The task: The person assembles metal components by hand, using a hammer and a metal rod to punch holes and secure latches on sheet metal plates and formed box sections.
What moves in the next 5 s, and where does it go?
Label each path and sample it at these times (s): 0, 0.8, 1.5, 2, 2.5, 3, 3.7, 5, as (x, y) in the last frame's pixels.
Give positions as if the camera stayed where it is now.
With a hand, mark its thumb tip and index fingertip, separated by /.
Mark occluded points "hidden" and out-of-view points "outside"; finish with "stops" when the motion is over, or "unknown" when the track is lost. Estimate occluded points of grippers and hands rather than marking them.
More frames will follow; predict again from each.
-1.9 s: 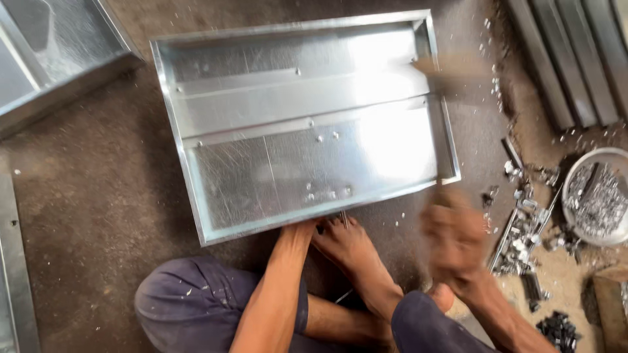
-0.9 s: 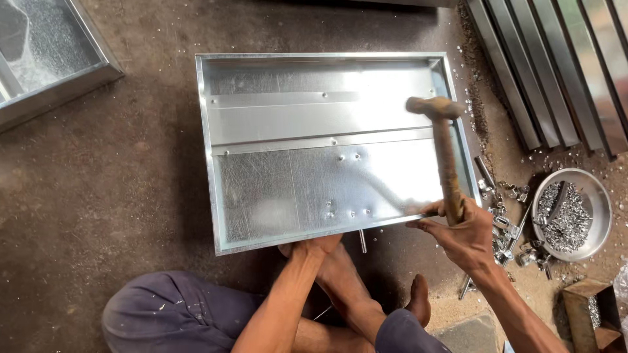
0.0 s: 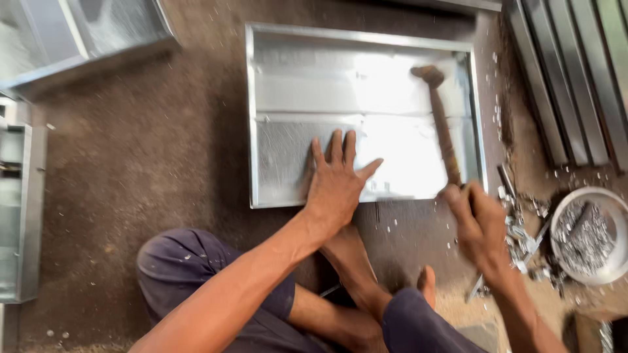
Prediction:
sheet metal tray with riveted latch: (363, 118) (375, 127) (384, 93) outside outside outside stops
wooden-handled hammer: (444, 132) (446, 164) (419, 219) (386, 199) (383, 194) (437, 200) stops
scratched sheet metal tray: (78, 39) (78, 39) (78, 39) (78, 39) (78, 39) (78, 39) outside (342, 97)
left hand: (353, 209)/(383, 158) (352, 199)/(391, 160) (352, 177)/(391, 146) outside outside outside outside (278, 150)/(274, 151)
right hand: (440, 202)/(444, 205) (438, 215)/(433, 237) (442, 255)/(441, 257) (411, 229)/(420, 225) (436, 203)/(441, 199) (378, 75)/(386, 55) (290, 99)/(267, 65) (383, 179)/(388, 151)

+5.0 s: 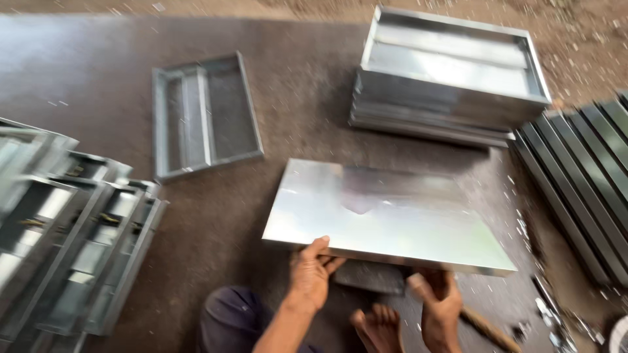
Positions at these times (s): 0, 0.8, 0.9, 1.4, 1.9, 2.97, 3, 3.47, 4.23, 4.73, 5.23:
wooden-handled hammer: (489, 330) (489, 330) (489, 330) (489, 330) (489, 330) outside outside outside outside outside outside
scratched sheet metal tray: (383, 216) (407, 238) stops
small metal latch bracket: hidden hidden hidden hidden outside outside outside (486, 347) outside outside (494, 337)
left hand: (327, 244)/(323, 245) (363, 296)/(358, 296) (410, 326)/(406, 323) outside outside outside/(493, 352) outside/(491, 351) outside/(497, 349) outside outside (506, 345)/(504, 334)
right hand: (412, 283)/(419, 262) outside/(546, 349) outside outside outside outside outside outside outside outside outside

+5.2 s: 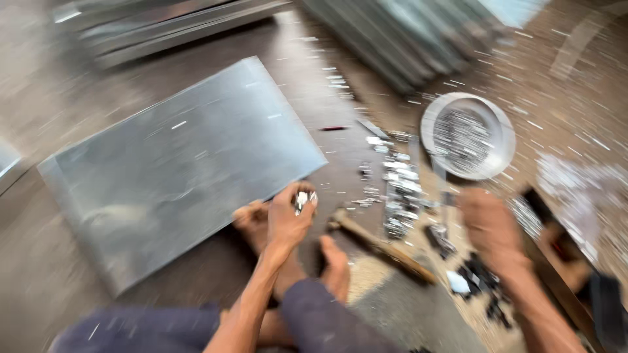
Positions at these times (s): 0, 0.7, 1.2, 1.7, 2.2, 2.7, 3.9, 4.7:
sliding latch bolt with hasp: (442, 191) (279, 175) (261, 184) (259, 244) (261, 187) (234, 185) (225, 208) (228, 212)
small metal latch bracket: (302, 200) (233, 209) (238, 215) (281, 267) (263, 204) (236, 199) (250, 219) (246, 222)
small metal latch bracket: hidden (209, 200) (209, 200) (230, 194) (268, 174) (246, 172) (227, 197) (218, 183)
left hand: (311, 199)/(309, 191) (222, 215)/(209, 210) (227, 214)/(221, 205) (224, 200)/(225, 183) (210, 179)/(207, 171) (188, 242)/(188, 232) (215, 199)/(200, 197) (201, 180)/(183, 177)
right hand: (479, 202)/(463, 195) (289, 201)/(286, 193) (273, 208)/(270, 212) (282, 237)/(297, 249) (286, 193)/(273, 199) (253, 203)/(247, 203) (260, 201)/(231, 198) (269, 207)/(234, 201)

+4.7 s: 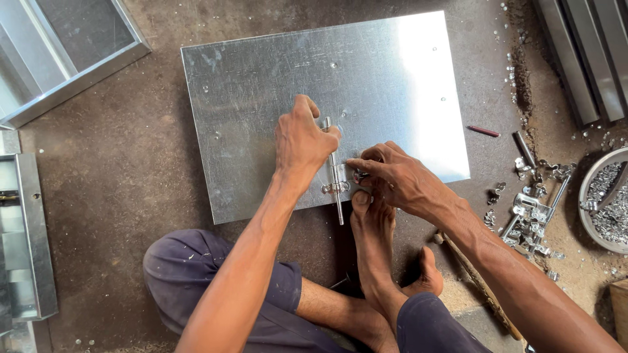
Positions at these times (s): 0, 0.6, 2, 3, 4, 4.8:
red pencil: (483, 130) (503, 104) (333, 189) (344, 134) (391, 156) (372, 182)
left hand: (330, 126)/(314, 113) (336, 177)/(327, 112) (332, 174)/(322, 114) (334, 176)/(318, 111) (335, 170)/(319, 128) (351, 182)/(348, 165)
right hand: (376, 188)/(347, 165) (497, 114)/(498, 115) (328, 196)/(320, 183) (330, 127)/(327, 122) (388, 161)/(381, 172) (364, 188)/(364, 173)

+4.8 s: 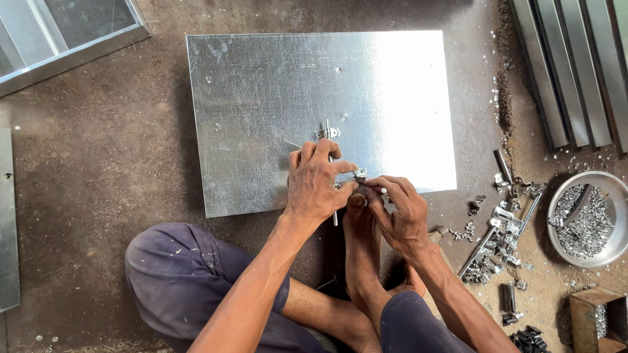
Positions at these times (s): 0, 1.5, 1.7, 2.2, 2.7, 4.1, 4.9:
wooden-handled hammer: (444, 253) (444, 253) (444, 253) (444, 253) (444, 253) (409, 245) (447, 249)
scratched sheet metal tray: (322, 122) (322, 122) (336, 146) (342, 121) (339, 137) (352, 153) (352, 153)
sliding latch bolt with hasp: (332, 173) (320, 230) (317, 258) stops
red pencil: (379, 188) (410, 221) stops
steel punch rod: hidden hidden hidden hidden hidden (336, 197) (359, 194)
small metal latch staple: (360, 174) (423, 215) hidden hidden hidden (446, 227) (446, 227)
left hand: (356, 188)/(354, 171) (321, 237)/(312, 218) (261, 204)/(282, 215) (277, 206)/(288, 210) (284, 229)/(292, 227) (343, 200)/(342, 191) (358, 202)/(357, 195)
right hand: (370, 194)/(371, 179) (420, 222)/(430, 212) (439, 200)/(429, 205) (448, 189)/(442, 195) (445, 204)/(438, 205) (445, 296)/(437, 267) (476, 303)/(467, 269)

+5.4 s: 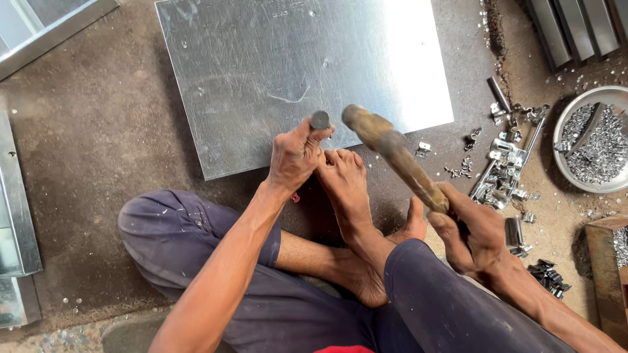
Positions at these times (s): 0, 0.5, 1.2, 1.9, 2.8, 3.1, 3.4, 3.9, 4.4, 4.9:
wooden-handled hammer: (402, 162) (443, 138) (429, 148) (399, 149) (362, 133) (351, 128) (348, 132) (349, 110) (379, 90) (392, 109)
steel punch rod: (319, 125) (348, 112) (344, 120) (349, 119) (227, 83) (284, 77) (278, 74) (302, 82) (310, 68) (315, 75)
left hand: (327, 135)/(326, 128) (351, 117)/(350, 106) (348, 117)/(349, 108) (347, 124)/(347, 116) (239, 90)/(246, 82) (292, 85)/(295, 78) (291, 80)/(291, 71) (306, 90)/(305, 79) (315, 82)/(313, 75) (320, 89)/(321, 83)
right hand: (432, 208)/(425, 200) (464, 205)/(466, 173) (449, 198)/(441, 179) (434, 204)/(425, 188) (383, 175)/(386, 152) (370, 172)/(375, 147) (370, 172)/(377, 150) (382, 161)/(385, 147) (399, 156)/(398, 150) (402, 162)/(407, 138)

